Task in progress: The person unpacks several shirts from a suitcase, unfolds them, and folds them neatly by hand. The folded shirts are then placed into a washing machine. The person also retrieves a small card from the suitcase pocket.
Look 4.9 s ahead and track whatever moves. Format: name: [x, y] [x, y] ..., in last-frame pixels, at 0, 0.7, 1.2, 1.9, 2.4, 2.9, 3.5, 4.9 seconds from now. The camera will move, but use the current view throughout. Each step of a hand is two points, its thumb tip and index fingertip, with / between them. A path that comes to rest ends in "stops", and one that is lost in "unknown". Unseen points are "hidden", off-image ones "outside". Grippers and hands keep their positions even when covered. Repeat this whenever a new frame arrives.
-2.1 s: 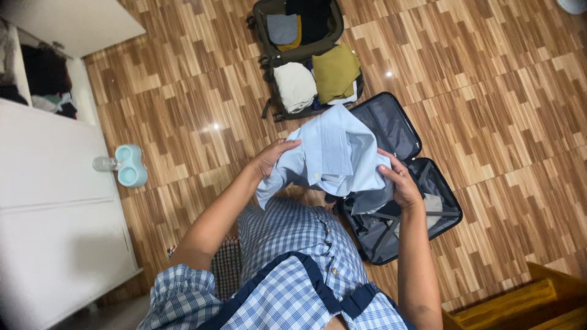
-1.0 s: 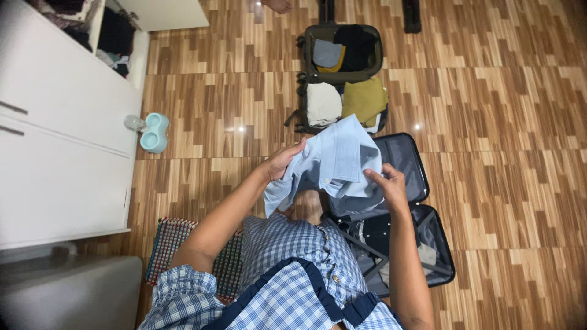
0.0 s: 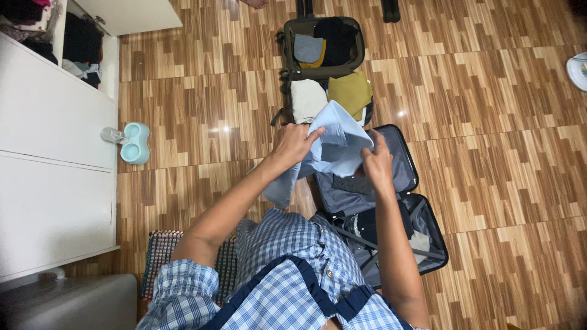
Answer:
light blue collared shirt: [328, 148] [328, 131] [354, 102] [388, 92] [386, 91] [386, 91] [426, 126] [341, 171]
left hand: [325, 130]/[311, 136] [328, 118]/[329, 108] [357, 50]/[348, 48] [331, 42]/[320, 47] [342, 47]/[326, 49] [341, 34]/[330, 39] [316, 99]/[310, 97] [318, 164]/[321, 154]
right hand: [364, 150]/[368, 133] [346, 147]/[361, 114] [381, 106]/[397, 77] [468, 71]/[470, 63] [468, 83]/[467, 82] [470, 85]/[469, 81] [531, 115]/[536, 110] [355, 197]/[354, 183]

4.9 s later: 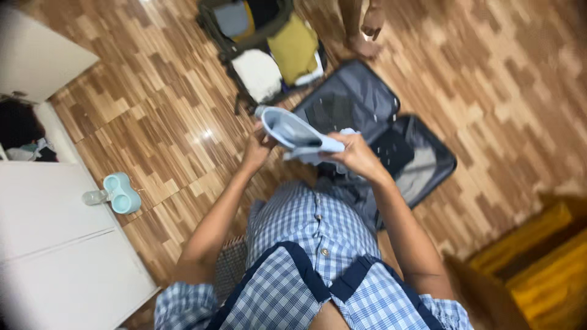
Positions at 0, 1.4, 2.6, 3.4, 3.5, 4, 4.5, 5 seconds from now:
light blue collared shirt: [303, 138] [302, 178] [345, 129] [357, 113] [359, 107] [314, 111] [300, 141] [304, 163]
left hand: [279, 140]/[278, 128] [280, 170]/[279, 155] [354, 154]/[349, 123] [368, 109]/[362, 91] [366, 114]/[361, 95] [313, 118]/[321, 101] [278, 148]/[306, 127] [268, 172]/[281, 133]
right hand: [325, 158]/[318, 145] [322, 194]/[327, 188] [341, 158]/[356, 133] [373, 154]/[381, 135] [375, 154]/[385, 134] [310, 178]/[319, 156] [320, 173]/[320, 142] [382, 168]/[380, 161]

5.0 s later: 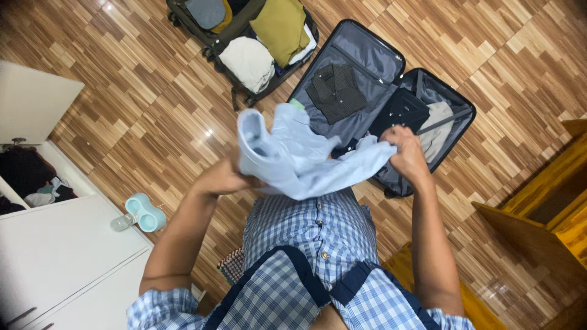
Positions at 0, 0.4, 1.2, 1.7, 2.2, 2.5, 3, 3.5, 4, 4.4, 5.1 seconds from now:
light blue collared shirt: [298, 163] [296, 207] [183, 178] [274, 171] [298, 175] [286, 139] [288, 120] [286, 113] [269, 85] [281, 18] outside
dark checked collared shirt: [336, 93] [336, 93] [336, 93] [336, 93] [336, 93] [336, 93] [315, 25] [317, 32] [311, 6] outside outside
left hand: [262, 184]/[267, 140] [270, 252]/[294, 233] [206, 170]/[215, 149] [243, 111]/[246, 106] [320, 155]/[328, 148] [306, 124]/[311, 119] [301, 108]/[303, 105] [301, 107]/[302, 104] [301, 85]/[300, 80] [310, 52]/[307, 42] [302, 58]/[297, 44]
right hand: [380, 148]/[378, 141] [330, 202]/[322, 188] [290, 215]/[275, 209] [307, 224]/[298, 209] [316, 194]/[304, 185] [338, 130]/[334, 129] [350, 96]/[351, 95] [355, 89]/[354, 91] [351, 97]/[349, 94] [386, 105]/[382, 83] [347, 20]/outside

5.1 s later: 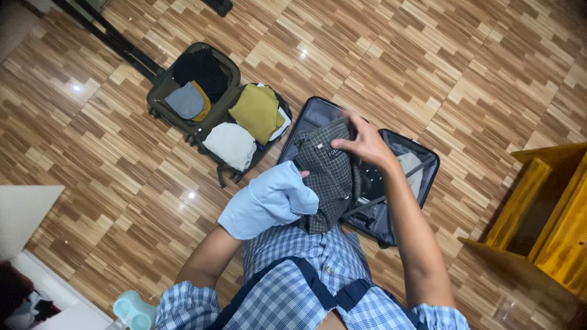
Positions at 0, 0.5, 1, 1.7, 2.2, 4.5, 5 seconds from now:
light blue collared shirt: [271, 200] [268, 190] [355, 250] [378, 242] stops
dark checked collared shirt: [327, 174] [356, 140] [385, 125] [363, 139] [335, 113] [366, 93] [355, 101]
left hand: [310, 209]/[305, 202] [309, 205]/[313, 195] [382, 284]/[379, 287] [339, 155]/[340, 122] [312, 115]/[311, 105] [270, 11]/[266, 14] [288, 22]/[289, 15]
right hand: [336, 146]/[346, 117] [384, 133]/[390, 128] [407, 111]/[420, 108] [392, 131]/[396, 121] [378, 89]/[378, 86] [499, 87]/[502, 89] [468, 101]/[477, 91]

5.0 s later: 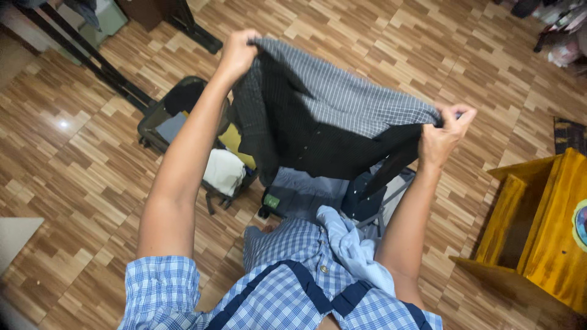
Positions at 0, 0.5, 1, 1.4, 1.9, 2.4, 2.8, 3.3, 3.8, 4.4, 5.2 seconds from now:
dark checked collared shirt: [330, 119] [314, 127] [308, 136] [306, 138] [295, 136] [298, 140] [325, 164] [309, 165] [296, 162] [265, 160] [285, 160]
left hand: [261, 47]/[262, 41] [261, 66]/[261, 76] [251, 71]/[255, 87] [245, 77]/[248, 90] [227, 90]/[234, 106] [253, 140]/[257, 101] [318, 159]/[309, 136] [267, 147]/[271, 141] [298, 147]/[285, 131] [286, 127]/[266, 118] [239, 128]/[224, 127]
right hand: [428, 116]/[435, 107] [412, 102]/[417, 111] [401, 100]/[403, 112] [394, 101]/[397, 112] [376, 106]/[381, 121] [378, 112]/[371, 113] [346, 129]/[339, 126] [351, 129]/[351, 129] [368, 133]/[365, 113] [306, 164]/[298, 137] [315, 133]/[317, 127]

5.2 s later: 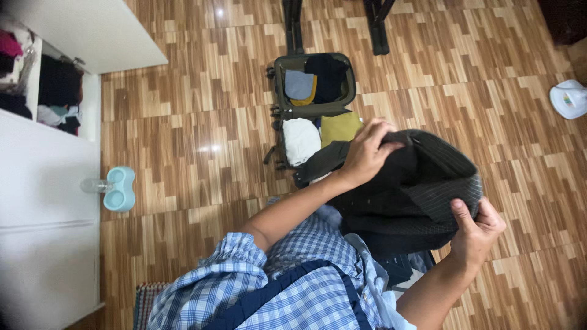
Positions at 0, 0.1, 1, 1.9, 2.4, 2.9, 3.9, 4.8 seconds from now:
dark checked collared shirt: [408, 197] [401, 197] [387, 190] [391, 196] [391, 196] [386, 190] [369, 185] [397, 211]
left hand: [402, 145]/[391, 133] [394, 143]/[384, 132] [371, 159]/[361, 149] [375, 163]/[365, 151] [365, 163]/[366, 151] [367, 161]/[362, 160] [409, 187]/[399, 180] [406, 210]/[406, 185]
right hand: [453, 200]/[457, 197] [448, 203]/[453, 199] [439, 201]/[443, 197] [443, 205]/[449, 200] [440, 208]/[448, 204] [441, 207]/[445, 202] [415, 180]/[418, 172] [421, 206]/[424, 189]

